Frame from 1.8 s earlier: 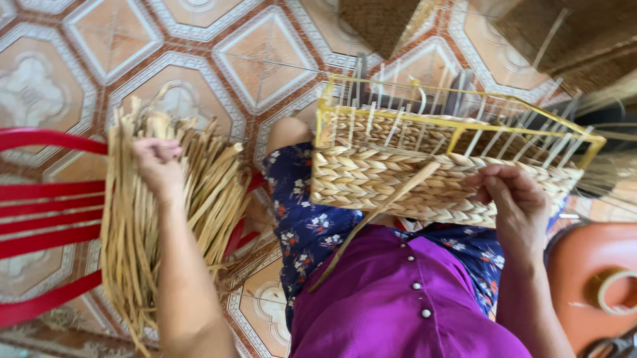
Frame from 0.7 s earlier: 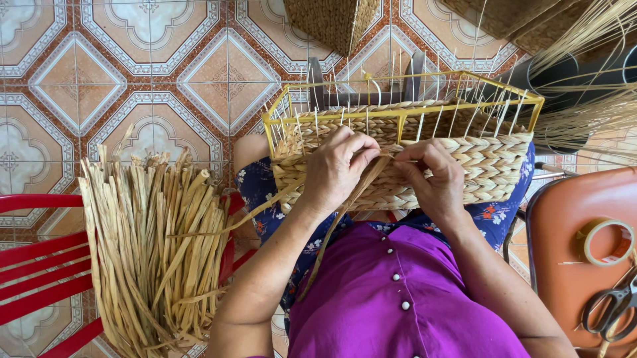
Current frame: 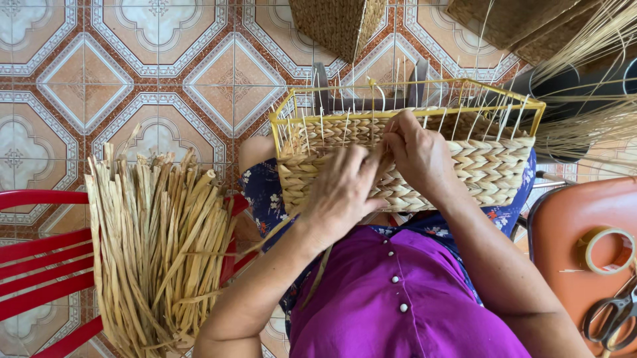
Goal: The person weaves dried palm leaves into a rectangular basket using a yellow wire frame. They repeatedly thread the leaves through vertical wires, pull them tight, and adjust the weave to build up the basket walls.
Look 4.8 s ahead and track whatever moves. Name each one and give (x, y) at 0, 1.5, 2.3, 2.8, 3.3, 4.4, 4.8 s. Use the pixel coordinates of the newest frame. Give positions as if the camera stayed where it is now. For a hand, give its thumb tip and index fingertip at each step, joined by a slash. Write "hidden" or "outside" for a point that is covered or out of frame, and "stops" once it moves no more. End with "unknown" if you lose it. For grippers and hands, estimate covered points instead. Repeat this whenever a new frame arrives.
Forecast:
dried leaf strand with dark tip: (327, 251) (266, 164) (250, 179) hidden hidden hidden hidden
thin dried leaf strand: (274, 232) (359, 169) (271, 204) (283, 179) (253, 216) (271, 101) (326, 55)
left hand: (377, 188)/(374, 143) (356, 177)/(338, 150) (361, 174)/(347, 163) (353, 143)/(356, 140) (338, 162)/(324, 135) (324, 147)/(306, 135) (339, 143)/(336, 140)
right hand: (388, 131)/(393, 128) (370, 138)/(376, 134) (357, 142)/(360, 131) (368, 146)/(367, 135) (354, 146)/(350, 140) (339, 147)/(340, 140) (353, 138)/(354, 134)

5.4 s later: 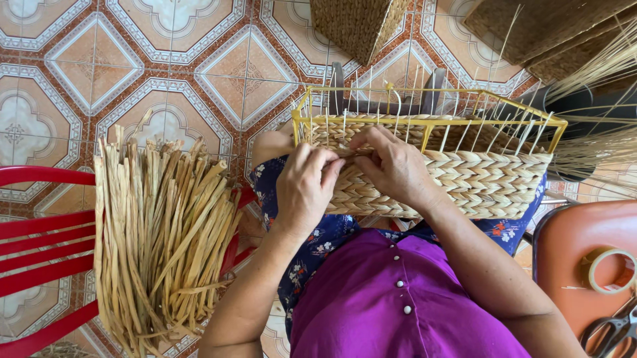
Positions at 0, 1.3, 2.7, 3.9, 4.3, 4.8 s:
dried leaf strand with dark tip: hidden hidden hidden (306, 156) (275, 157) hidden
thin dried leaf strand: (343, 154) (319, 143) (265, 184) (302, 200) (325, 168) (190, 123)
left hand: (345, 165)/(331, 162) (318, 161)/(305, 150) (324, 170)/(333, 147) (298, 155)/(299, 156) (316, 176)/(304, 168) (311, 153)/(295, 151)
right hand: (358, 158)/(360, 147) (342, 151)/(345, 146) (358, 133)/(359, 129) (334, 149)/(337, 140) (337, 143)/(341, 138) (319, 146)/(322, 141)

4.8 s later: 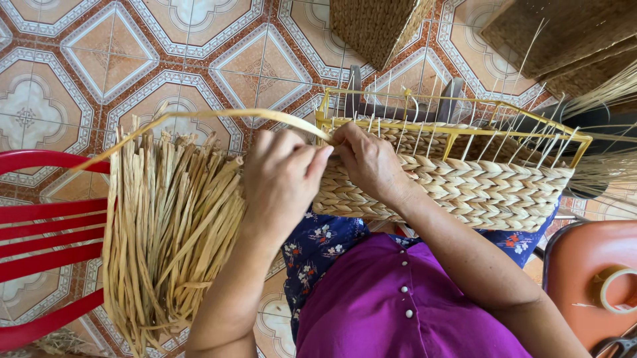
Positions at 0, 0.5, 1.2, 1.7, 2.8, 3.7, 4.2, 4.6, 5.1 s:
dried leaf strand with dark tip: hidden hidden (319, 153) (317, 109) (281, 145) (291, 138) (291, 138) (291, 138) (300, 135)
thin dried leaf strand: (214, 113) (270, 165) hidden hidden (295, 196) stops
long wide dried leaf strand: hidden hidden hidden hidden hidden hidden (131, 152) (171, 209) (209, 197)
left hand: (332, 150)/(317, 147) (339, 164)/(339, 155) (310, 157)/(307, 153) (315, 155)/(314, 149) (266, 142)/(258, 128) (162, 135)/(158, 130) (138, 170)/(124, 169) (256, 167)/(251, 162) (309, 160)/(306, 149)
right hand: (338, 145)/(341, 139) (337, 144)/(336, 140) (330, 156)/(328, 148) (336, 155)/(327, 138) (433, 169)/(421, 167) (437, 175)/(429, 179) (436, 168)/(426, 169) (361, 180)/(356, 157) (342, 149)/(339, 141)

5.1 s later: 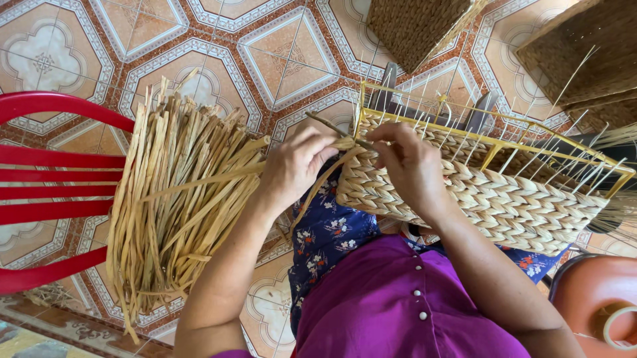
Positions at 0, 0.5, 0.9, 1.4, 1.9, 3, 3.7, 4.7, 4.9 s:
woven basket with yellow wire frame: (480, 177) (479, 173) (480, 173) (480, 173) (476, 171) (455, 227) (504, 247) (481, 225) (486, 228)
dried leaf strand with dark tip: (333, 127) (319, 122) (321, 122) (324, 122) (326, 122) hidden (512, 270) (530, 268) (526, 274)
thin dried leaf strand: (318, 185) (309, 193) (309, 193) (310, 192) hidden (359, 214) (437, 272) (459, 299) (494, 336)
long wide dried leaf strand: (234, 174) (240, 179) (240, 178) (236, 159) (238, 160) (388, 241) (455, 322) (455, 335) (460, 335)
left hand: (339, 154)/(337, 142) (340, 143)/(341, 133) (345, 143)/(346, 134) (348, 141)/(346, 135) (348, 151)/(343, 133) (301, 128)/(300, 114) (396, 220)/(387, 183) (583, 280)/(579, 260) (583, 311)/(575, 283)
right hand: (375, 147)/(373, 139) (363, 138)/(365, 130) (366, 139)/(368, 128) (378, 145)/(372, 132) (378, 149)/(369, 133) (497, 226)/(510, 228) (579, 279)/(587, 266) (576, 284)/(585, 280) (587, 283)/(598, 279)

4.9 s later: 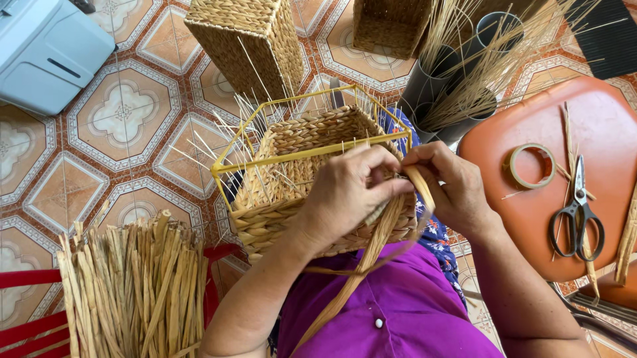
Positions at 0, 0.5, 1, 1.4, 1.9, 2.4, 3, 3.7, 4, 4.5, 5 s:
dried leaf strand with dark tip: (376, 189) (375, 205) (380, 200) hidden hidden hidden hidden hidden hidden hidden hidden
thin dried leaf strand: (398, 254) (292, 226) (337, 200) (291, 229) (306, 230) hidden hidden hidden (341, 244) (363, 206) (284, 271)
long wide dried leaf strand: (360, 271) (359, 268) (361, 263) (383, 195) (394, 196) (287, 307) (306, 252) (303, 255) (221, 239) (215, 237) (217, 247)
left hand: (408, 186)/(393, 170) (350, 200)/(342, 172) (358, 241)/(360, 230) (398, 210)/(371, 189) (398, 210)/(380, 163) (376, 184)/(374, 177) (347, 175)/(364, 170) (372, 224)/(368, 194) (305, 216)/(294, 195) (373, 232)/(331, 209) (352, 202)/(349, 205)
right hand: (412, 165)/(412, 157) (396, 171)/(390, 163) (398, 167)/(399, 162) (389, 173)/(396, 160) (395, 163)/(403, 157) (404, 162)/(401, 154) (382, 175)/(381, 164) (389, 178)/(375, 165) (379, 181)/(377, 168) (380, 171)/(387, 164) (371, 196)/(365, 177)

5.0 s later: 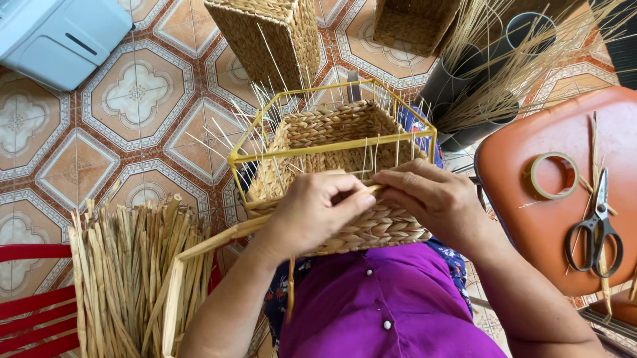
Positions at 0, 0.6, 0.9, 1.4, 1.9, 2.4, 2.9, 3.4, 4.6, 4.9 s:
thin dried leaf strand: (293, 264) (238, 119) (252, 202) (286, 219) (333, 186) (262, 209) (283, 226) (338, 198) (308, 303) (332, 254)
long wide dried leaf strand: (227, 235) (229, 236) (228, 249) (231, 269) (225, 284) (229, 264) (288, 275) (171, 154) (170, 216) (216, 212)
left hand: (367, 198)/(362, 201) (377, 158)/(373, 146) (394, 141)/(374, 145) (388, 216)/(385, 207) (325, 194)/(321, 182) (353, 193)/(356, 180) (273, 304)/(263, 287) (340, 228)/(327, 199) (356, 204)/(357, 189) (331, 198)/(318, 180)
right hand: (386, 193)/(382, 173) (393, 177)/(395, 163) (394, 180)/(399, 167) (380, 176)/(382, 169) (385, 172)/(390, 166) (391, 192)/(389, 174) (369, 191)/(369, 180) (374, 181)/(376, 169) (380, 176)/(365, 160) (378, 180)/(372, 174)

